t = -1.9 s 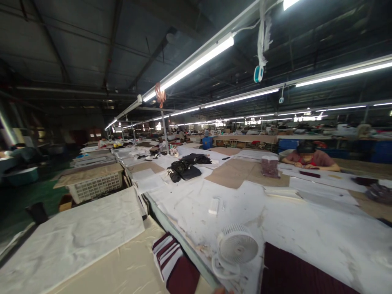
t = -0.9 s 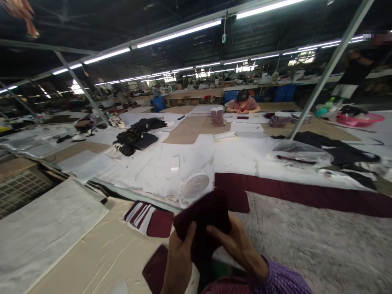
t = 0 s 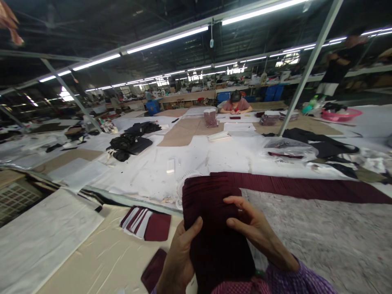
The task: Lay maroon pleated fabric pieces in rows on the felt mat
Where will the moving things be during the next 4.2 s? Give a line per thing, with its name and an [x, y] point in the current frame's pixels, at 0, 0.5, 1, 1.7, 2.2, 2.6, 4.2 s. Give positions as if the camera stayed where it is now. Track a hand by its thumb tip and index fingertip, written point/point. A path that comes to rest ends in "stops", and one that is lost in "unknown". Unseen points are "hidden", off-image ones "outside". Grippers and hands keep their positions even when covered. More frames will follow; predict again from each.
stack of maroon fabric pieces: [216, 233] [215, 220] [208, 225] [211, 229] [208, 224] [208, 218] [203, 228]
left hand: [204, 215]/[203, 203] [205, 212]/[205, 204] [201, 216]/[200, 204] [199, 212]/[200, 201] [198, 209]/[197, 195] [202, 218]/[203, 213] [191, 214]/[196, 203]
right hand: [227, 220]/[226, 203] [221, 214]/[217, 204] [216, 216]/[216, 219] [222, 216]/[220, 203] [221, 216]/[217, 213] [224, 209]/[218, 196] [213, 215]/[208, 213]

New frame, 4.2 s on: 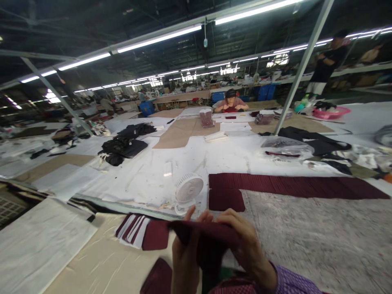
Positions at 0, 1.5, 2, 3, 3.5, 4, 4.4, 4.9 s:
stack of maroon fabric pieces: [208, 243] [217, 249] [222, 242] [228, 250] [238, 241] [246, 241] [241, 236] [233, 233]
left hand: [195, 227]/[198, 213] [207, 233]/[207, 215] [213, 226]/[212, 210] [215, 233]/[217, 221] [226, 222]/[221, 200] [237, 227]/[237, 214] [234, 224]/[233, 210] [226, 220]/[223, 203]
right hand: [218, 227]/[213, 225] [222, 226]/[223, 224] [229, 217]/[229, 197] [239, 215]/[229, 209] [262, 220]/[255, 207] [271, 231]/[268, 224] [256, 230]/[268, 241] [251, 229]/[246, 215]

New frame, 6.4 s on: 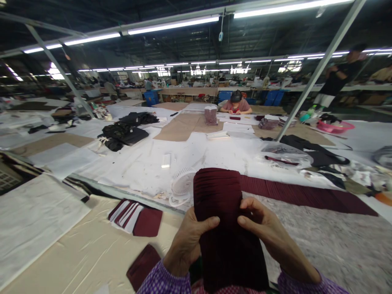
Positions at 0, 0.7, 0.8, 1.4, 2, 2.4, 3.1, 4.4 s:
stack of maroon fabric pieces: [227, 229] [224, 229] [225, 229] [225, 228] [223, 228] [225, 231] [227, 230] [214, 218]
left hand: [223, 219]/[221, 202] [220, 217]/[219, 200] [221, 218]/[219, 200] [220, 217]/[219, 201] [222, 219]/[219, 201] [221, 219]/[219, 203] [223, 221]/[219, 201] [194, 197]/[206, 193]
right hand: [237, 217]/[242, 211] [235, 215]/[235, 200] [235, 215]/[234, 199] [239, 217]/[239, 207] [231, 218]/[224, 212] [237, 216]/[234, 199] [233, 217]/[226, 210] [226, 210]/[227, 210]

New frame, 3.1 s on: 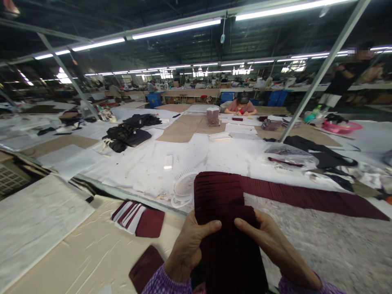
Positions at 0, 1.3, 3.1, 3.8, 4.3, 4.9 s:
stack of maroon fabric pieces: [228, 232] [217, 221] [204, 250] [233, 226] stops
left hand: [224, 223]/[221, 202] [195, 198]/[208, 195] [197, 240]/[199, 241] [231, 214]/[230, 215] [229, 214]/[230, 215] [228, 218]/[231, 216]
right hand: [235, 219]/[227, 211] [228, 211]/[228, 212] [227, 191]/[228, 190] [227, 191]/[228, 189] [228, 191]/[228, 188] [225, 197]/[227, 188]

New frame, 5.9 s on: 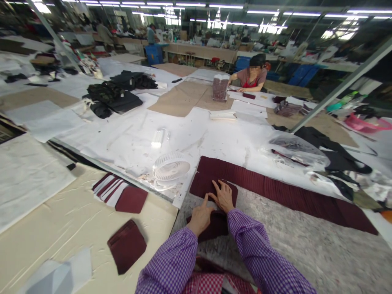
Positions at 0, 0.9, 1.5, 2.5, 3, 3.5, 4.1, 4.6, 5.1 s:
maroon fabric piece: hidden hidden hidden [218, 207] [214, 200] [215, 209] [218, 190] stops
left hand: [208, 213]/[213, 212] [206, 211]/[209, 208] [206, 210]/[210, 208] [216, 199]/[216, 197] [212, 194]/[214, 197] [208, 202]/[209, 201] [201, 206]/[202, 208] stops
right hand: [210, 193]/[213, 182] [209, 190]/[205, 186] [204, 192]/[203, 191] [208, 186]/[208, 185] [227, 206]/[221, 209] [229, 197]/[225, 198] [225, 197]/[225, 197] stops

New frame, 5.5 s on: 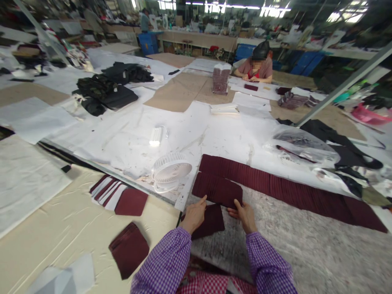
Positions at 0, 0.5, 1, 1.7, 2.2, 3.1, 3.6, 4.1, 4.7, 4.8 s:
right hand: [234, 199]/[233, 199] [236, 202]/[235, 203] [237, 200]/[236, 202] [236, 200]/[237, 205] [237, 201]/[242, 202] [217, 196]/[211, 196] [216, 196]/[209, 193] [209, 199]/[212, 190] [211, 199]/[211, 191] [212, 199]/[210, 191]

